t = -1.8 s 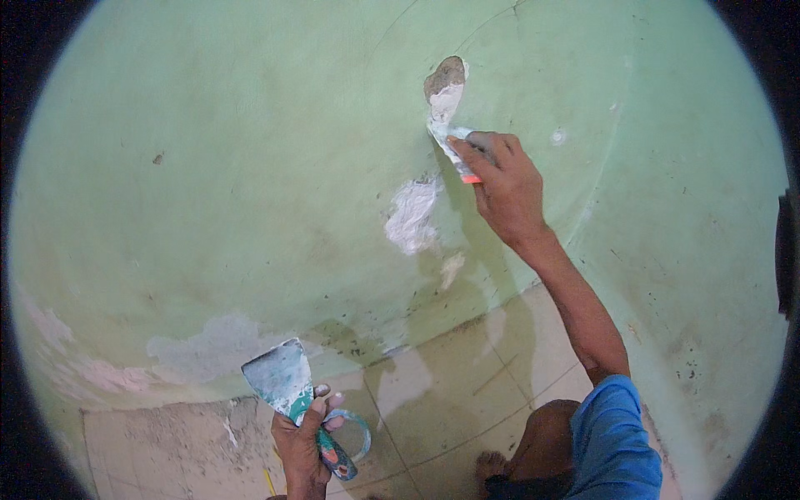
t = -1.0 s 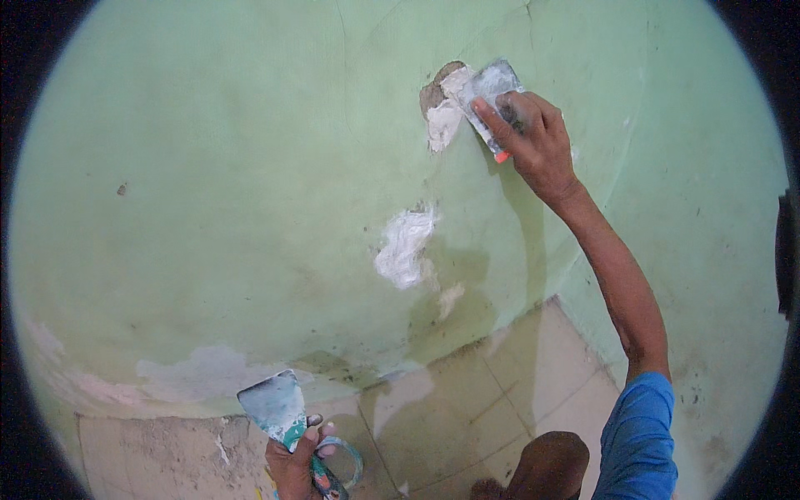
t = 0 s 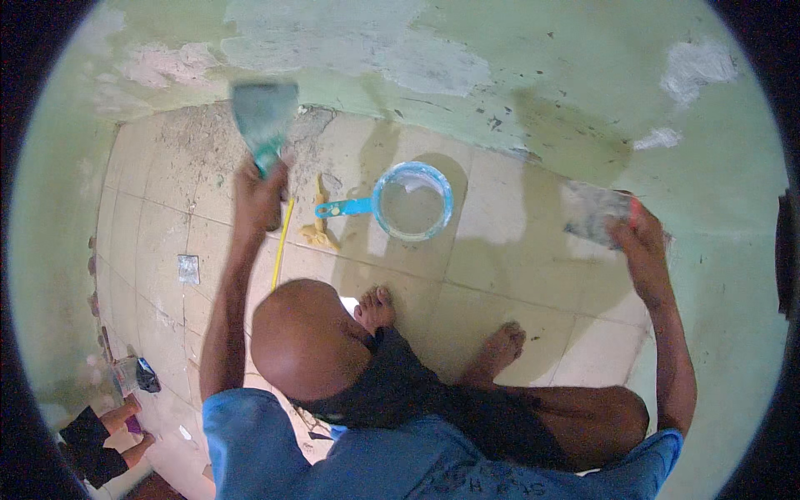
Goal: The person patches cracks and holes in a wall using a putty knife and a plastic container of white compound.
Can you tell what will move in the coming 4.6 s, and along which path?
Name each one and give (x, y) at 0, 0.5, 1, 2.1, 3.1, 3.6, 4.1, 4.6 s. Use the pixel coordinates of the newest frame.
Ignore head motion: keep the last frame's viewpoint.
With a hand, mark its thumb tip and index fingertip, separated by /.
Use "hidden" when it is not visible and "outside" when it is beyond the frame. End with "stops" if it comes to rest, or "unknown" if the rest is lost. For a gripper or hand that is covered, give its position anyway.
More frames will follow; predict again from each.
putty knife with green handle: (265, 137) (317, 206) (325, 205) (325, 194) (288, 200) (449, 212) (499, 264) (481, 245)
flat metal scraper with orange edge: (600, 214) (422, 183) (426, 187) (417, 196) (460, 182) (516, 132) (539, 182) (563, 189)
blue plastic dipper of compound: (412, 201) (409, 204) (419, 207) (417, 206) (448, 257) stops
left hand: (285, 159)/(281, 162) (343, 211)/(335, 208) (355, 212)/(345, 210) (352, 202)/(346, 202) (301, 210)/(300, 207) (430, 212)/(429, 236) (491, 267)/(477, 280) (470, 265)/(465, 254)
right hand: (615, 220)/(611, 204) (437, 189)/(442, 176) (429, 192)/(437, 191) (421, 216)/(420, 212) (485, 193)/(481, 179) (540, 163)/(559, 156) (545, 197)/(583, 196) (578, 199)/(587, 199)

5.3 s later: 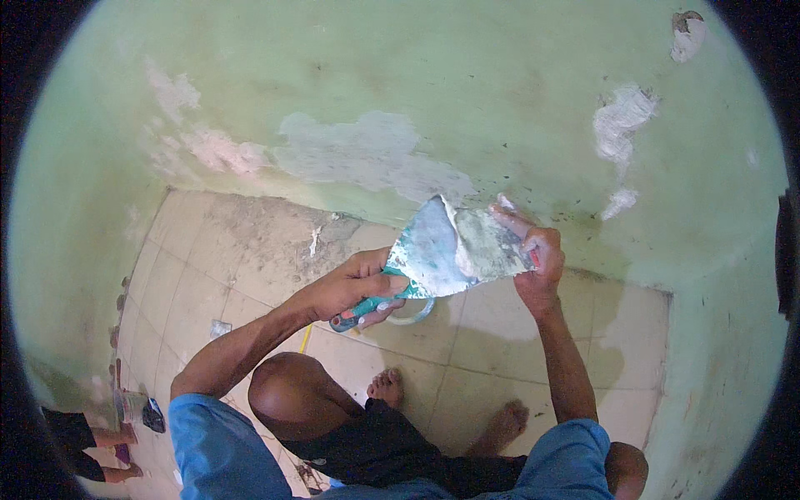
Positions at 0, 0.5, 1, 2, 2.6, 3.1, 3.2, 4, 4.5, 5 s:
putty knife with green handle: (409, 269) (407, 272) (406, 269) (423, 228) (407, 215) (331, 257) (342, 273) (361, 267) (401, 248) (513, 270)
flat metal scraper with orange edge: (492, 242) (470, 264) (505, 200) (477, 230) (478, 217) (665, 170) (705, 139) (589, 39) (660, 104) (592, 232)
left hand: (404, 283)/(407, 285) (405, 287)/(408, 285) (395, 284)/(398, 284) (403, 255)/(409, 214) (374, 252)/(381, 221) (332, 296)/(329, 276) (343, 312)/(340, 296) (356, 304)/(355, 285) (391, 273)/(398, 265) (520, 268)/(522, 273)
right hand: (508, 241)/(522, 246) (502, 252)/(496, 231) (513, 224)/(520, 210) (488, 239)/(490, 232) (500, 238)/(497, 219) (658, 192)/(660, 184) (693, 159)/(700, 154) (579, 68)/(599, 34) (687, 122)/(681, 89) (622, 233)/(633, 235)

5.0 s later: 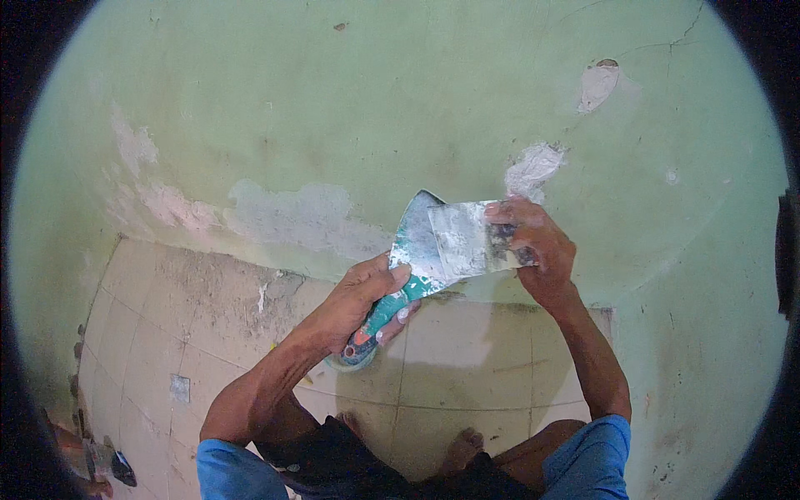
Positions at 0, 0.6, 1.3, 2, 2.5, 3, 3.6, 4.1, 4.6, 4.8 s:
putty knife with green handle: (410, 272) (428, 243) (410, 251) (438, 266) (434, 269) (434, 272) (438, 265) (416, 258) (314, 322) (296, 321)
flat metal scraper with orange edge: (479, 237) (481, 246) (611, 197) (622, 68) (640, 81) (668, 61) (615, 119) (558, 204) (471, 315) (449, 320)
left hand: (412, 267)/(421, 277) (417, 281)/(415, 250) (403, 280)/(398, 258) (423, 293)/(419, 278) (419, 296)/(412, 284) (419, 298)/(417, 283) (425, 278)/(421, 284) (400, 261)/(396, 270) (320, 340)/(316, 343) (303, 336)/(298, 332)
right hand: (509, 236)/(514, 234) (504, 256)/(514, 233) (630, 227)/(639, 187) (640, 79)/(637, 78) (660, 89)/(663, 88) (678, 77)/(681, 80) (632, 135)/(635, 135) (571, 217)/(573, 209) (470, 324)/(468, 308) (461, 317)/(464, 311)

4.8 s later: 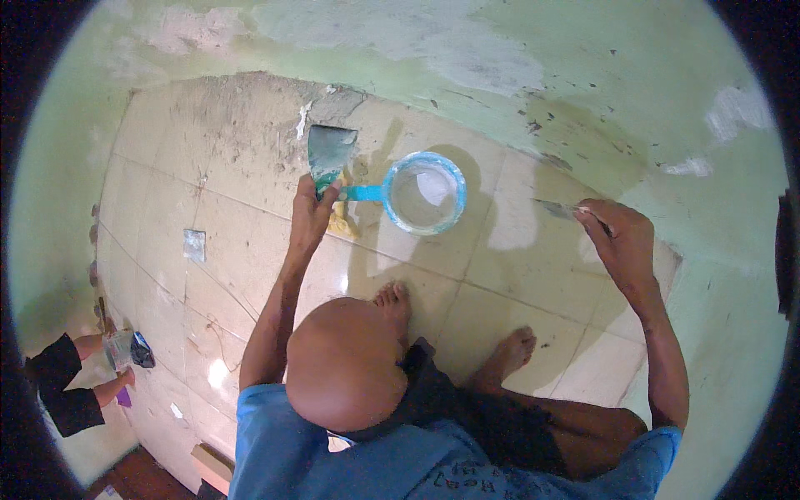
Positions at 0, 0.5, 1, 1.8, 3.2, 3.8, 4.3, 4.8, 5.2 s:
putty knife with green handle: (329, 160) (357, 125) (440, 80) (329, 149) (375, 131) (412, 147) (408, 110) (402, 124) (418, 143)
flat metal scraper with orange edge: (562, 211) (499, 193) (458, 187) (447, 194) (530, 140) (481, 175) (522, 174) (542, 178) (523, 181)
blue plastic dipper of compound: (424, 192) (428, 199) (439, 189) (432, 196) (407, 206) stops
left hand: (338, 182)/(330, 175) (375, 147)/(363, 138) (438, 114)/(435, 92) (353, 166)/(344, 158) (368, 180)/(371, 163) (353, 176)/(396, 130) (374, 152)/(401, 102) (376, 171)/(389, 132) (378, 172)/(392, 137)
right hand: (582, 216)/(585, 207) (521, 194)/(524, 184) (460, 212)/(455, 201) (457, 200)/(464, 198) (530, 172)/(534, 152) (500, 188)/(501, 191) (541, 199)/(534, 181) (565, 202)/(557, 177) (549, 208)/(541, 184)

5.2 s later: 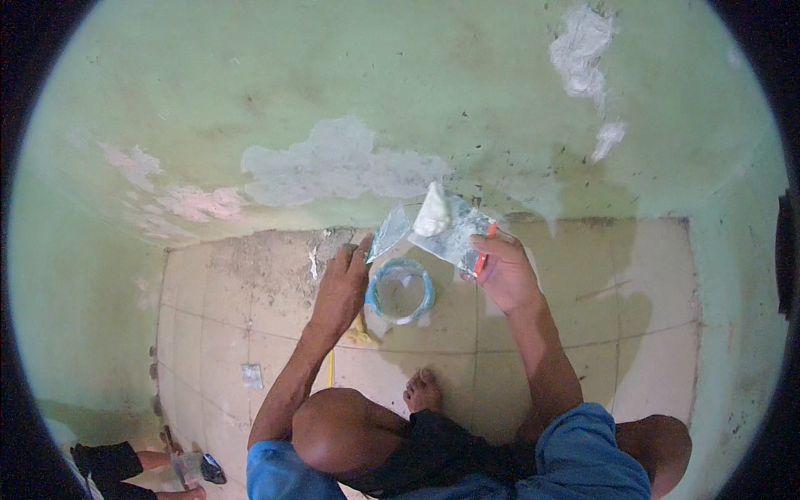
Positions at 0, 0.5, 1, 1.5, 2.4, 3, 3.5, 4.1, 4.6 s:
putty knife with green handle: (385, 240) (395, 266) (381, 248) (320, 228) (351, 256) (345, 257) (352, 256) (358, 253) (369, 257)
flat metal scraper with orange edge: (452, 231) (448, 221) (427, 230) (598, 206) (572, 181) (591, 192) (589, 190) (580, 164) (587, 193)
left hand: (366, 269)/(366, 242) (380, 275)/(392, 285) (381, 263)/(388, 267) (309, 257)/(321, 255) (344, 282)/(351, 280) (339, 285)/(345, 282) (344, 284)/(349, 277) (347, 281)/(355, 281) (358, 280)/(369, 278)
right hand: (480, 239)/(469, 227) (491, 235)/(468, 219) (462, 257)/(433, 239) (593, 223)/(597, 219) (550, 188)/(579, 163) (570, 196)/(598, 176) (566, 197)/(591, 189) (553, 176)/(582, 153) (601, 216)/(608, 197)

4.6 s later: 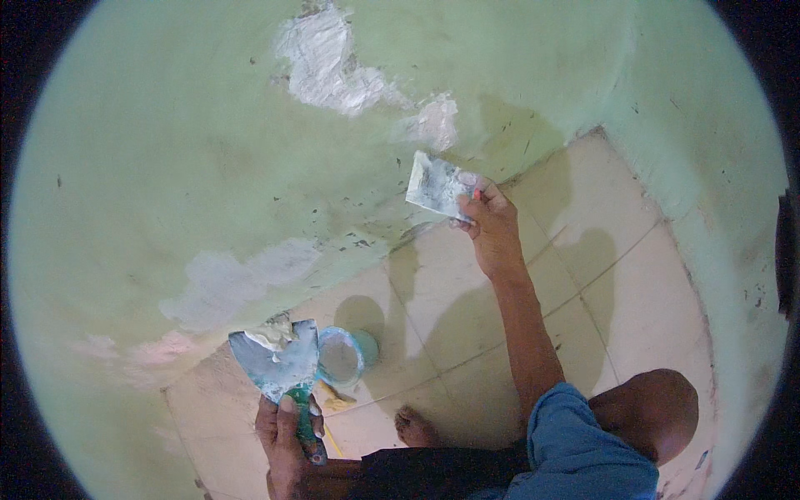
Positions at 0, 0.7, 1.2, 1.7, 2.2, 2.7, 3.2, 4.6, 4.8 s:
putty knife with green handle: (282, 371) (293, 373) (294, 372) (296, 372) (298, 373) (299, 371) (308, 368) (265, 308) (250, 284)
flat metal scraper with orange edge: (442, 187) (449, 174) (460, 121) (540, 99) (477, 113) (441, 132) (460, 116) (372, 232) (371, 234)
left hand: (284, 396)/(295, 384) (292, 393)/(303, 380) (292, 394)/(303, 380) (302, 398)/(309, 388) (299, 395)/(308, 385) (301, 394)/(310, 386) (307, 394)/(318, 382) (277, 335)/(290, 337) (260, 315)/(274, 319)
right hand: (465, 203)/(467, 175) (477, 183)/(476, 168) (480, 124)/(497, 125) (552, 111)/(558, 111) (502, 113)/(506, 103) (461, 137)/(473, 138) (482, 120)/(488, 115) (392, 243)/(405, 205) (407, 256)/(401, 215)

